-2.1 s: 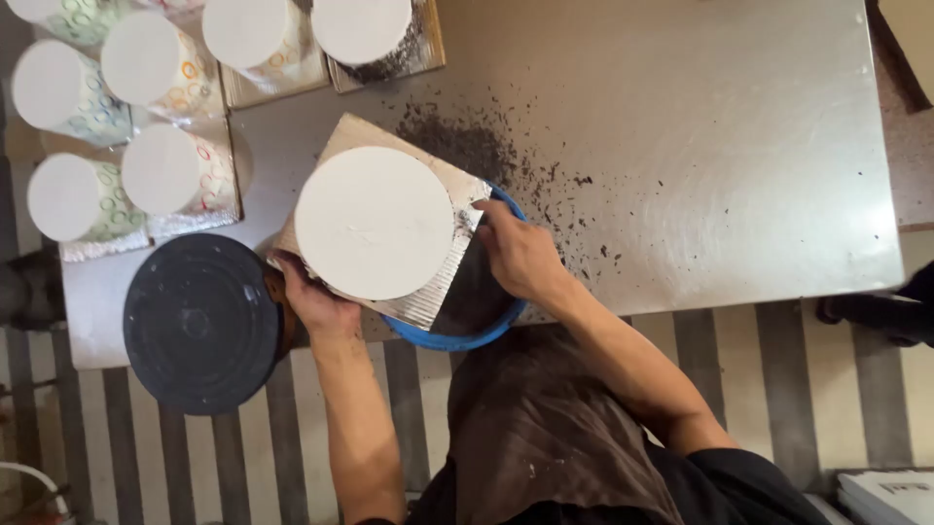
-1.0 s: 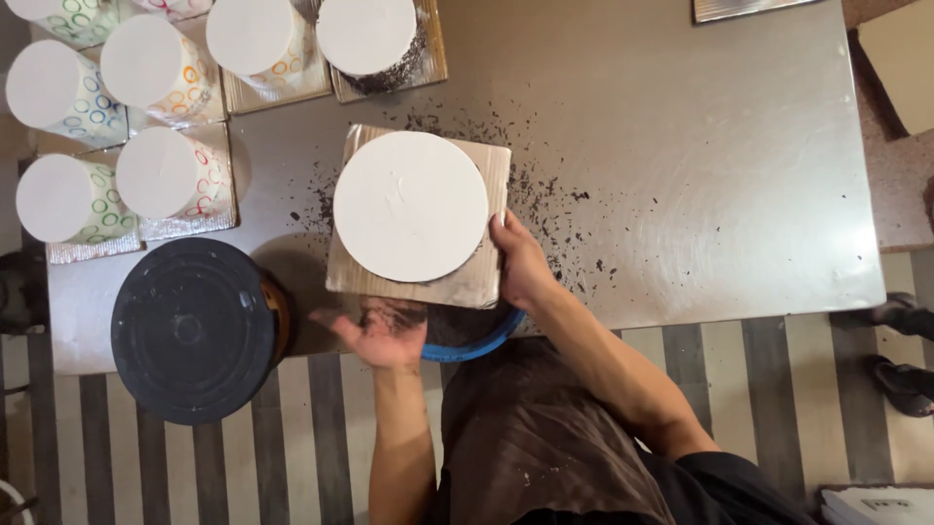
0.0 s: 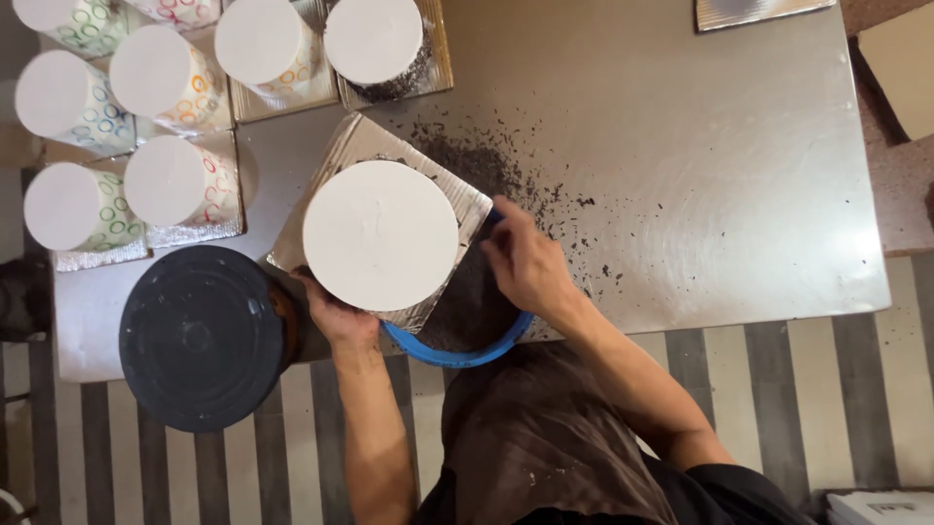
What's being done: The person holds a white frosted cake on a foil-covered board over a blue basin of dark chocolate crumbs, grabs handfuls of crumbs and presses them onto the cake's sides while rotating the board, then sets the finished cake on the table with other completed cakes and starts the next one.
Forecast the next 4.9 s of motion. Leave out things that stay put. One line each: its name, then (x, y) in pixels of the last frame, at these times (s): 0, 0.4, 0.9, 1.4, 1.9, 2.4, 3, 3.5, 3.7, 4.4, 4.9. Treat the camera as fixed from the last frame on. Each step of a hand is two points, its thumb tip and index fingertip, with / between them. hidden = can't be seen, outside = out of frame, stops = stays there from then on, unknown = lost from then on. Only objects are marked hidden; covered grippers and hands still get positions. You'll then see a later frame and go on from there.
large white cake with chocolate crumb sides on a foil board: (381, 233) (382, 235) (386, 236) (383, 240) (389, 244) (382, 252) (428, 241) (357, 252) (345, 250) (324, 233) (346, 240)
left hand: (297, 273)/(321, 245) (296, 271)/(323, 239) (300, 267)/(324, 237) (295, 274)/(316, 244) (299, 278)/(315, 251) (291, 267)/(315, 241) (307, 296)/(361, 249) (264, 266)/(305, 234) (253, 250)/(290, 226) (237, 215)/(267, 195) (246, 210)/(285, 200)
right hand: (487, 245)/(489, 204) (484, 249)/(491, 212) (493, 239)/(499, 215) (476, 236)/(480, 223) (479, 246)/(480, 231) (490, 244)/(487, 225) (515, 199)/(478, 208) (483, 247)/(485, 220) (467, 260)/(454, 231) (437, 258)/(433, 238) (442, 257)/(449, 227)

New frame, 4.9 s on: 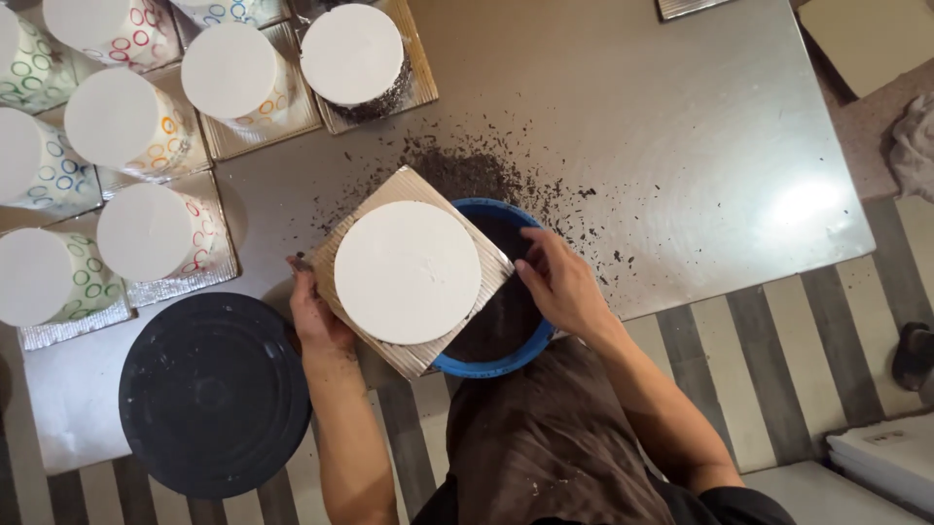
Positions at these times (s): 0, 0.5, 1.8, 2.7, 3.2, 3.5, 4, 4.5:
large white cake with chocolate crumb sides on a foil board: (409, 271) (514, 153) outside stops
small white frosted cake on a foil board: (692, 7) (692, 7) (692, 7) (692, 7) (675, 45) (723, 152) (758, 181) (764, 202)
left hand: (293, 261)/(331, 243) (351, 218)/(395, 187) (421, 271)/(432, 248) (655, 52)/(653, 50) (641, 91)/(638, 90) (639, 191)/(636, 188) (582, 276)/(531, 223) (549, 257)/(546, 237)
right hand: (515, 269)/(517, 238) (596, 173)/(574, 163) (568, 19)/(574, 1) outside (751, 60)/(743, 54) (821, 107)/(773, 108) (841, 137)/(785, 131) (879, 175)/(824, 153)

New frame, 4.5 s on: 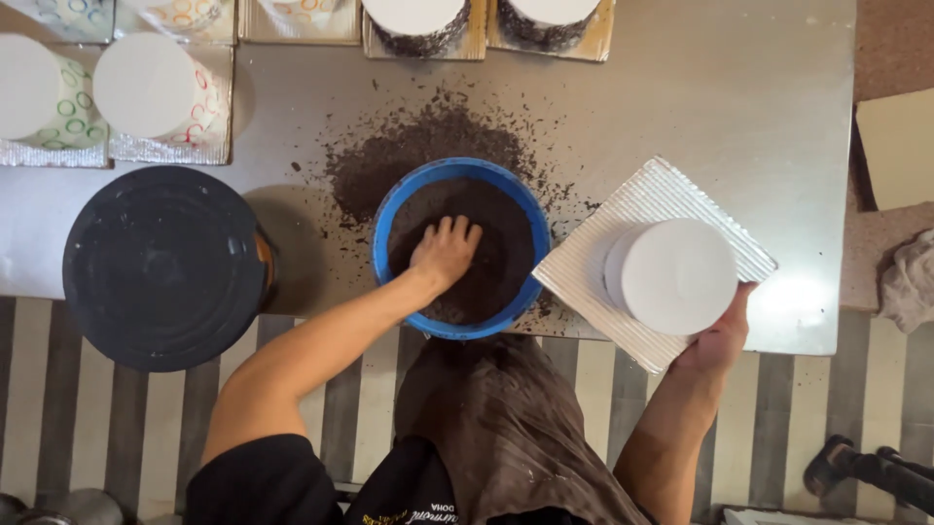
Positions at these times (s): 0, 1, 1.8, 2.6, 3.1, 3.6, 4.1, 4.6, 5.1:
small white frosted cake on a foil board: (667, 273) (502, 196) (532, 164) (510, 239) (591, 205) (575, 202) (548, 174) (532, 172) (507, 162)
left hand: (466, 249)/(471, 227) (429, 237)/(428, 194) (435, 222)/(428, 184) (431, 184)/(464, 199) (444, 249)/(442, 232) (440, 152)/(470, 141) (467, 217)/(458, 164) (438, 222)/(430, 180) (423, 199)/(432, 164)
right hand: (756, 288)/(727, 249) (584, 210)/(552, 190) (634, 165)/(599, 125) (595, 182)/(576, 195) (679, 204)/(644, 188) (647, 206)/(614, 182) (621, 207)/(587, 184) (629, 182)/(601, 149) (592, 191)/(564, 168)

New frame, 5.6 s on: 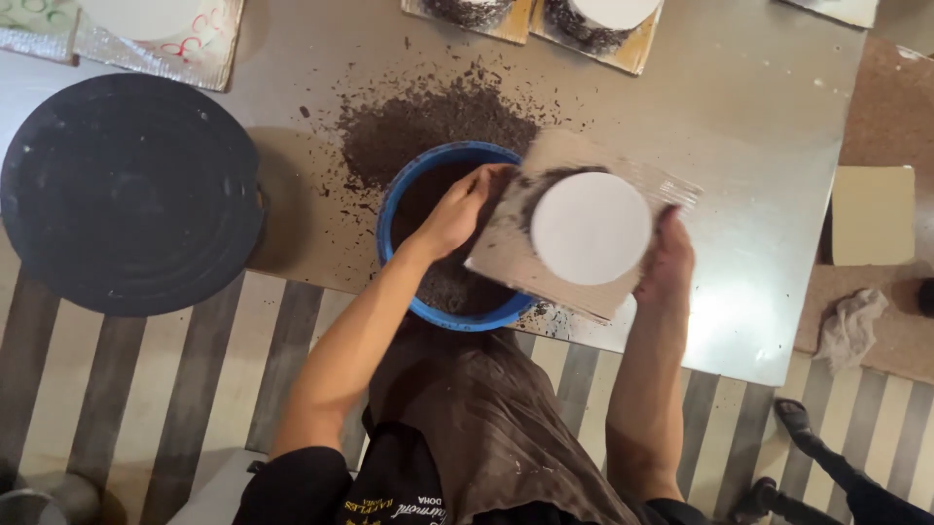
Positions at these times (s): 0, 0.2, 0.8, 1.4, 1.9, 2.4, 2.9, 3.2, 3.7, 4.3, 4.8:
small white frosted cake on a foil board: (587, 227) (650, 229) (633, 220) (582, 182) (576, 180) (595, 168) (560, 235) (635, 227) (639, 218) (583, 201) (567, 165)
left hand: (481, 170)/(512, 173) (509, 275)/(517, 211) (497, 223)/(497, 231) (527, 209)/(513, 160) (476, 207)/(484, 172) (478, 192)/(449, 157) (491, 181)/(510, 183) (492, 263)/(487, 213) (501, 243)/(487, 250) (504, 137)/(539, 130) (519, 223)/(495, 175)
right hand: (676, 205)/(637, 202) (737, 239)/(700, 217) (709, 244)/(680, 216) (651, 229)/(618, 200) (666, 222)/(642, 183) (670, 219)/(646, 184) (651, 213)/(613, 201) (712, 231)/(679, 208) (698, 247)/(682, 222) (652, 228)/(624, 199) (633, 226)/(606, 192)

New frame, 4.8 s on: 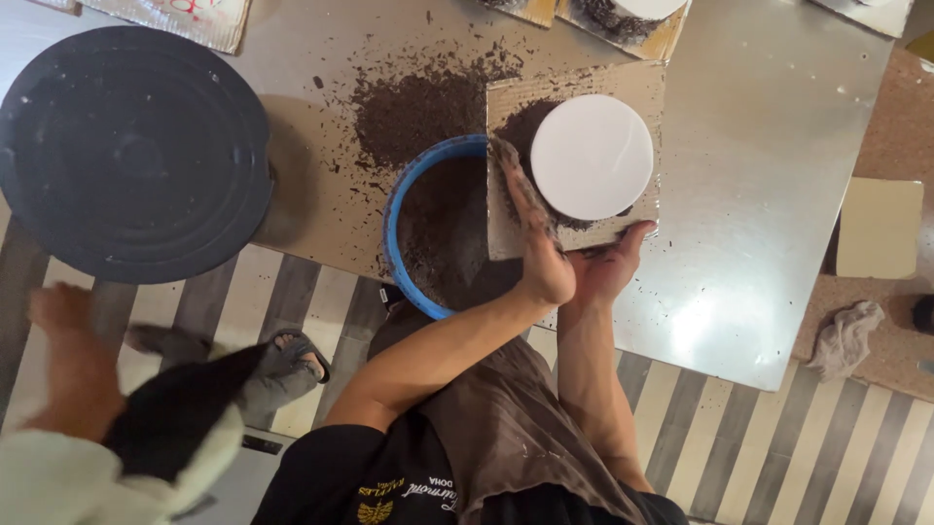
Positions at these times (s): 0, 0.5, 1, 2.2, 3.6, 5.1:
small white frosted cake on a foil board: (587, 159) (593, 183) (577, 179) (429, 198) (442, 187) (484, 211)
left hand: (540, 220)/(516, 170) (474, 204)/(487, 156) (477, 197)/(489, 183) (361, 152)/(382, 153) (346, 150)/(376, 132) (396, 197)/(429, 176)
right hand: (653, 224)/(626, 187) (695, 216)/(674, 174) (652, 214)/(621, 184) (556, 244)/(560, 229) (554, 240)/(563, 221) (584, 252)/(602, 228)

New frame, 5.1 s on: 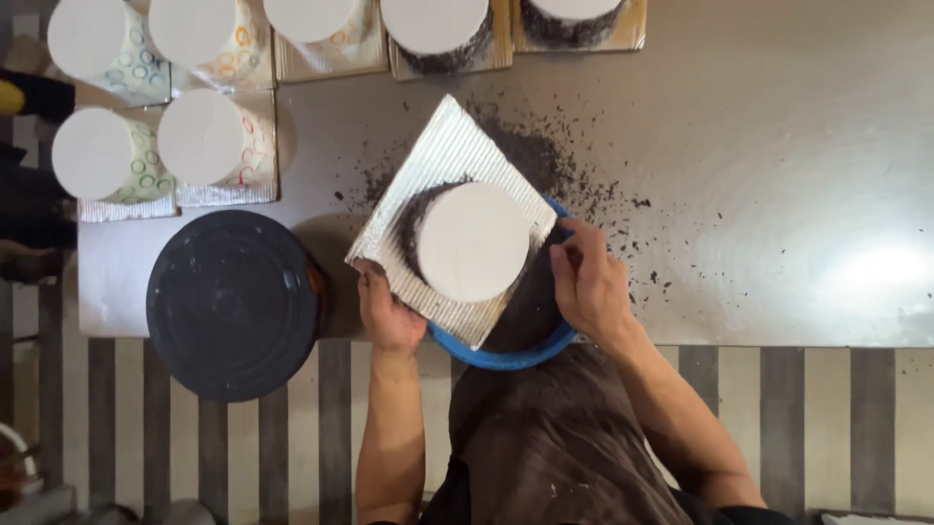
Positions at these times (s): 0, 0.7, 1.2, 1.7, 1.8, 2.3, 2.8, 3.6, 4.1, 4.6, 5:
small white frosted cake on a foil board: (464, 238) (422, 215) (485, 224) (726, 36) (721, 6) outside (707, 6) outside outside stops
small white frosted cake on a foil board: hidden hidden hidden outside outside outside outside outside (901, 68) (595, 209) (605, 251)
left hand: (367, 256)/(393, 228) (330, 210)/(355, 189) (387, 193)/(424, 179) (491, 173)/(509, 164) (522, 173)/(532, 166) (678, 100)/(640, 73) (670, 93)/(646, 81) outside (683, 62)/(674, 77) (507, 201)/(535, 191) (497, 250)/(482, 218)
right hand: (553, 245)/(562, 216) (494, 236)/(491, 215) (570, 226)/(553, 220) (806, 59)/(780, 56) (804, 26)/(778, 33) outside outside outside outside (701, 220)/(682, 207) (692, 225)/(656, 219)

